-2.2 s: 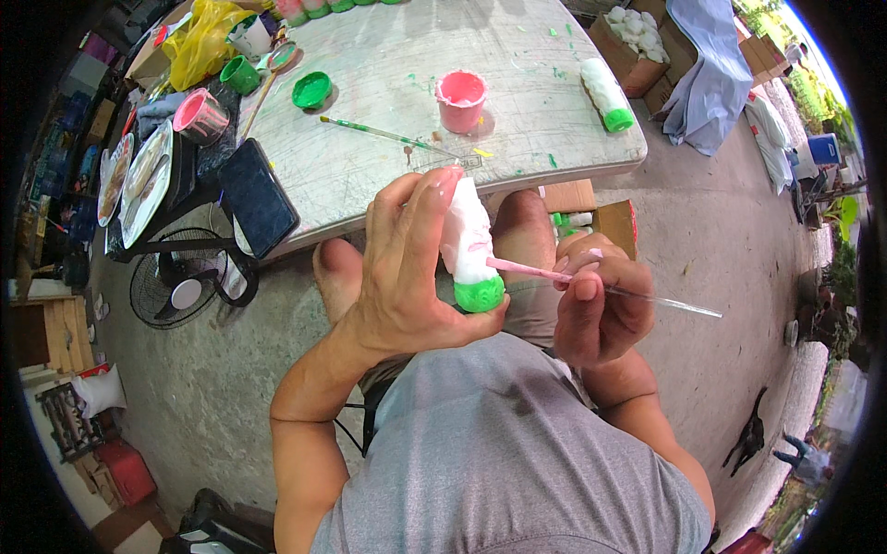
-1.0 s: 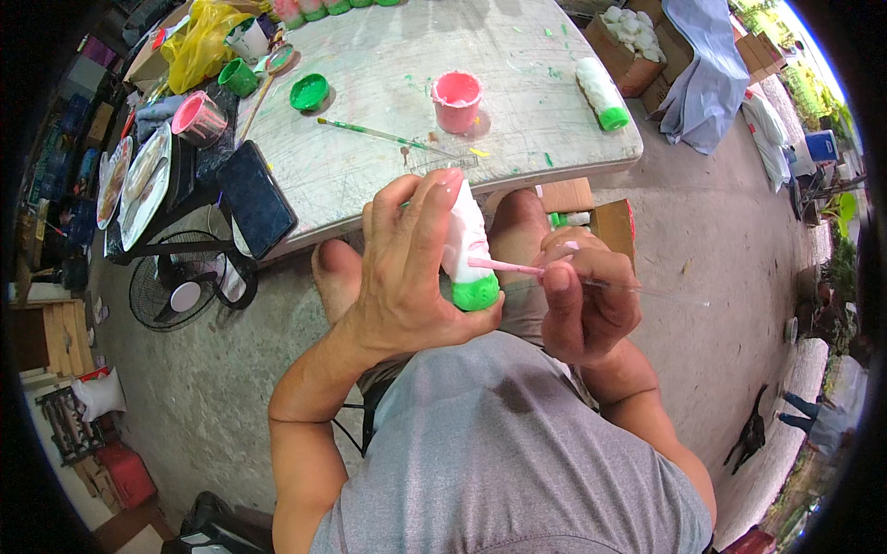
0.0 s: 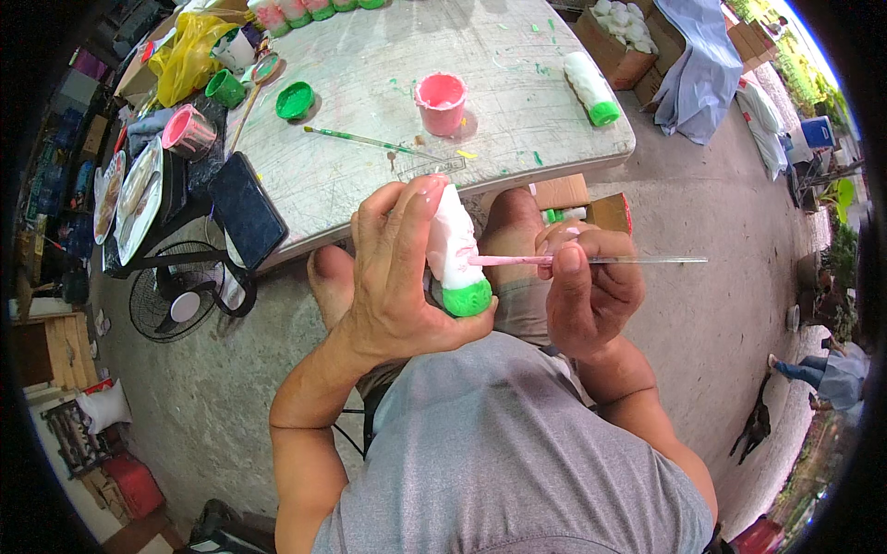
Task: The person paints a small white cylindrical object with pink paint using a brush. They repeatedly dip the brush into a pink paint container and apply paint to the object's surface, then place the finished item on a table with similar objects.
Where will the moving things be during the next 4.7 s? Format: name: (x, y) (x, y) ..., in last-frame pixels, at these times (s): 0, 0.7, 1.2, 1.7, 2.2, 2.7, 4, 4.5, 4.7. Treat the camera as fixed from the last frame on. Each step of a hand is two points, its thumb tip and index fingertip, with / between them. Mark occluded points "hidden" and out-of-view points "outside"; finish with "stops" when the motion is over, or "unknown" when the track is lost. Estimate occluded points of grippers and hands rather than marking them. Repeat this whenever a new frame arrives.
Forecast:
pink-tipped paintbrush with clear handle: (589, 260) (594, 267) (593, 264) (592, 258) (565, 208) (565, 221) (589, 274) (586, 280) (586, 281)
left hand: (470, 285)/(435, 171) (479, 285)/(418, 181) (481, 289)/(427, 180) (482, 292)/(433, 179) (483, 310)/(431, 181) (482, 306)/(426, 176) (480, 303)/(419, 169) (481, 300)/(429, 170) (478, 298)/(435, 172)
right hand: (555, 252)/(569, 250) (567, 260)/(577, 252) (568, 255)/(580, 247) (565, 248)/(575, 240) (572, 200)/(558, 197) (578, 210)/(571, 208) (565, 270)/(568, 266) (562, 276)/(565, 267) (558, 278)/(564, 271)

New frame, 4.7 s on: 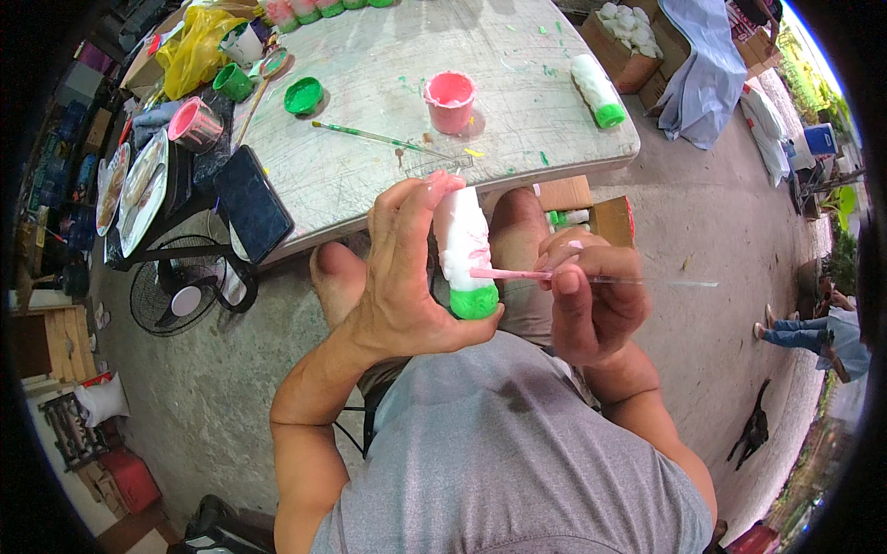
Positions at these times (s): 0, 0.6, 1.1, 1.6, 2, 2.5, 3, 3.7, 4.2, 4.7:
white candle with green base: (464, 253) (464, 251) (465, 244) (466, 239) (459, 237) (457, 237) (459, 238) (443, 270) (443, 252) (444, 244)
pink-tipped paintbrush with clear handle: (593, 278) (593, 276) (597, 259) (607, 272) (581, 264) (583, 250) (597, 243) (487, 191) (479, 191) (477, 187)
left hand: (484, 295)/(446, 167) (480, 289)/(448, 173) (485, 298)/(416, 165) (480, 291)/(418, 164) (474, 287)/(429, 172) (479, 293)/(422, 171) (478, 294)/(420, 169) (454, 363)/(404, 186) (447, 325)/(358, 165) (451, 301)/(396, 166)
right hand: (566, 275)/(571, 268) (568, 270)/(576, 264) (607, 253)/(606, 251) (597, 268)/(595, 263) (603, 260)/(594, 253) (605, 249)/(594, 241) (611, 243)/(599, 232) (471, 347)/(469, 186) (480, 301)/(455, 187) (473, 295)/(444, 174)

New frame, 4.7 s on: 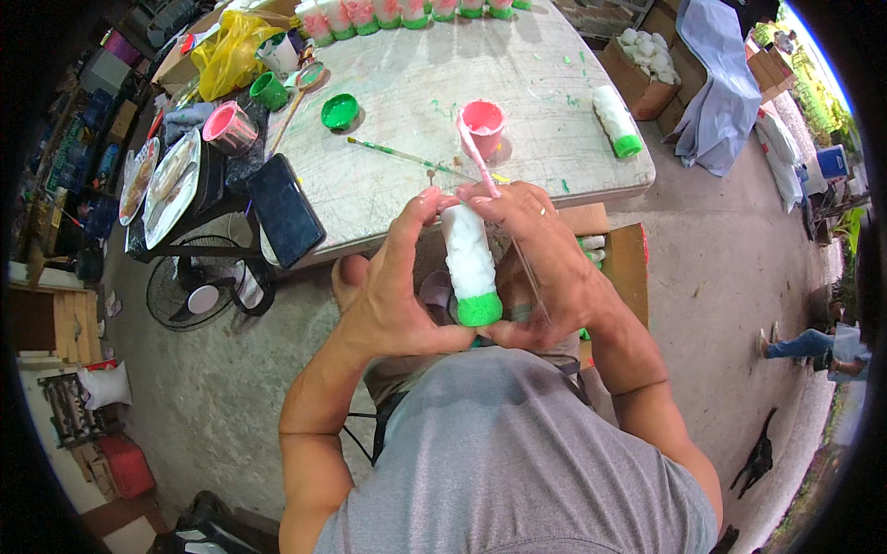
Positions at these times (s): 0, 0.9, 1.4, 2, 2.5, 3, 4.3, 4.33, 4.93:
white candle with green base: (470, 263) (433, 203) (428, 200) (430, 196) (439, 225) (437, 236) (430, 252) stops
pink-tipped paintbrush with clear handle: (503, 212) (521, 101) (578, 102) (604, 107) (583, 227) (558, 264) (553, 282) stops
left hand: (471, 317)/(430, 188) (453, 262)/(377, 140) (445, 261)/(383, 139) (451, 253)/(381, 138) (459, 272)/(394, 168) (463, 278)/(385, 178) (457, 292)/(380, 198) stops
right hand: (493, 312)/(475, 199) (496, 103)/(503, 100) (556, 111)/(556, 104) (612, 99)/(597, 99) (587, 230)/(579, 218) (543, 268)/(549, 252) (529, 279)/(531, 270) (531, 279)/(534, 270) (536, 284)/(539, 272)

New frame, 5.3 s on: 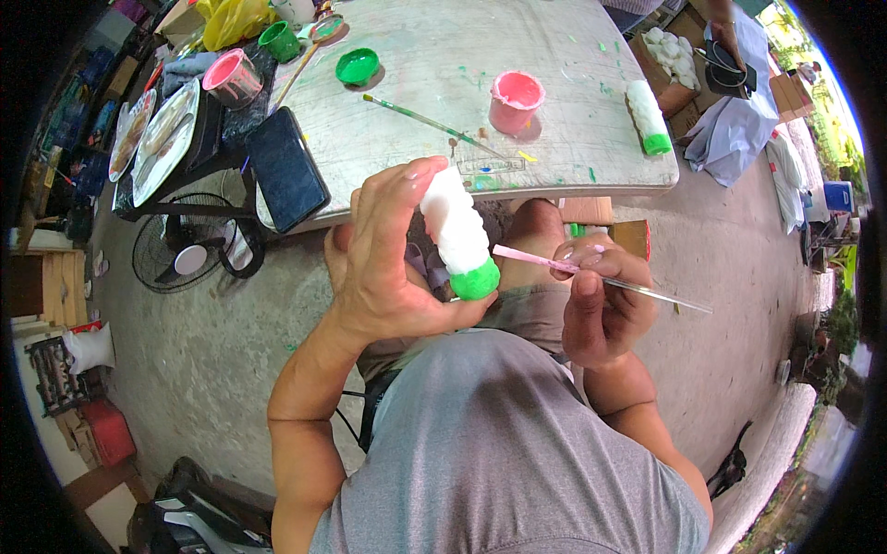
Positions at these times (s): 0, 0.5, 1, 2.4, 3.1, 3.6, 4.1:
pink-tipped paintbrush with clear handle: (603, 278) (593, 301) (590, 298) (579, 315) (571, 321) (583, 322) (593, 271)
left hand: (480, 271)/(430, 161) (479, 267)/(447, 156) (478, 272)/(458, 157) (480, 268)/(460, 160) (487, 275)/(457, 162) (496, 278)/(453, 161) (488, 280)/(461, 169)
right hand: (578, 275)/(586, 262) (565, 291)/(579, 281) (554, 289)/(566, 283) (544, 296)/(565, 285) (548, 301)/(549, 298) (561, 305)/(569, 298) (583, 273)/(585, 259)

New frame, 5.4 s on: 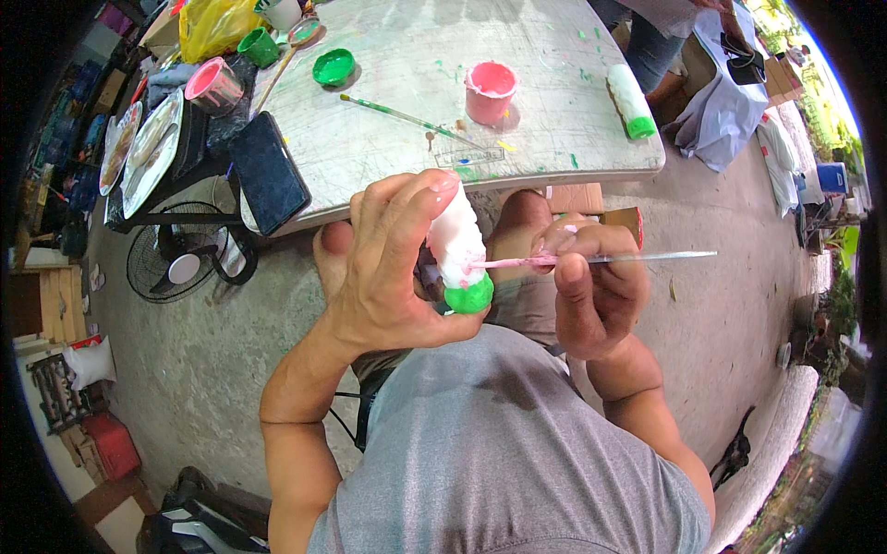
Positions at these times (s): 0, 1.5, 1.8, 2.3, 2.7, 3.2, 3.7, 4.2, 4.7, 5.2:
white candle with green base: (459, 247) (469, 247) (470, 249) (471, 243) (471, 244) (471, 247) (474, 260) stops
pink-tipped paintbrush with clear handle: (593, 259) (583, 243) (589, 241) (583, 305) (591, 294) (590, 251) (594, 231) (601, 279) (604, 260) (603, 264)
left hand: (472, 279)/(454, 176) (480, 282)/(468, 173) (480, 283)/(473, 178) (485, 285)/(453, 170) (479, 281)/(463, 171) (479, 275)/(470, 172) (477, 287)/(493, 185) (479, 290)/(490, 182) (479, 288)/(494, 184) (477, 285)/(499, 186)
right hand: (554, 257)/(564, 248) (571, 232)/(573, 231) (570, 235)/(573, 232) (553, 296)/(571, 276) (548, 281)/(568, 272) (572, 251)/(577, 248) (565, 237)/(566, 227) (571, 283)/(576, 265) (568, 266)/(571, 252) (562, 265)/(569, 253)

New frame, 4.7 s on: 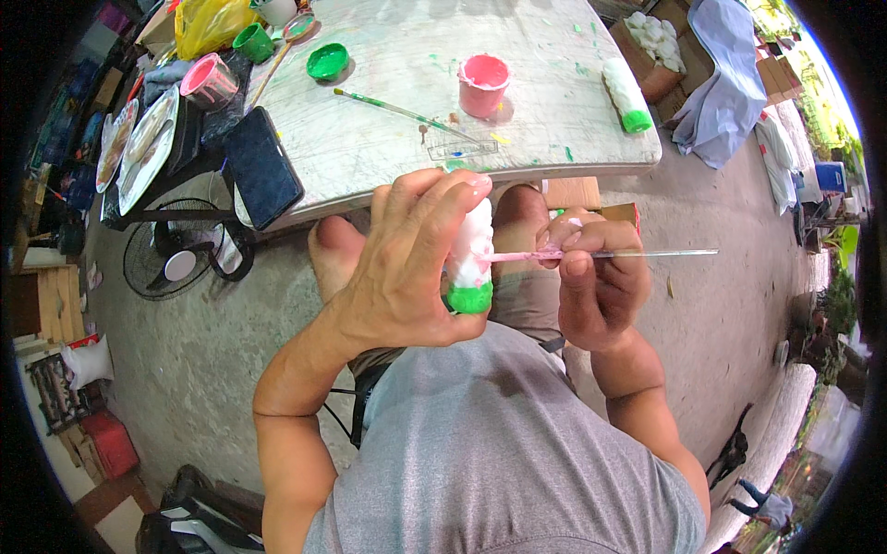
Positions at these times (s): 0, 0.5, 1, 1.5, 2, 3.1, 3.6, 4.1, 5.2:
white candle with green base: (470, 253) (472, 254) (474, 251) (474, 252) (474, 249) (474, 235) (476, 231) (476, 226) (435, 227)
pink-tipped paintbrush with clear handle: (599, 253) (598, 257) (605, 256) (598, 252) (590, 244) (597, 235) (599, 232) (599, 288) (555, 38)
left hand: (472, 282)/(486, 175) (471, 279)/(491, 178) (478, 283)/(496, 173) (478, 284)/(492, 175) (477, 290)/(479, 166) (482, 281)/(453, 165) (486, 279)/(438, 154) (483, 274)/(442, 139) (393, 259)/(431, 148)
right hand: (562, 259)/(565, 245) (556, 258)/(563, 246) (572, 257)/(578, 244) (564, 252)/(568, 243) (578, 240)/(574, 236) (574, 230)/(577, 226) (586, 228)/(584, 223) (569, 263)/(584, 253) (525, 40)/(533, 49)

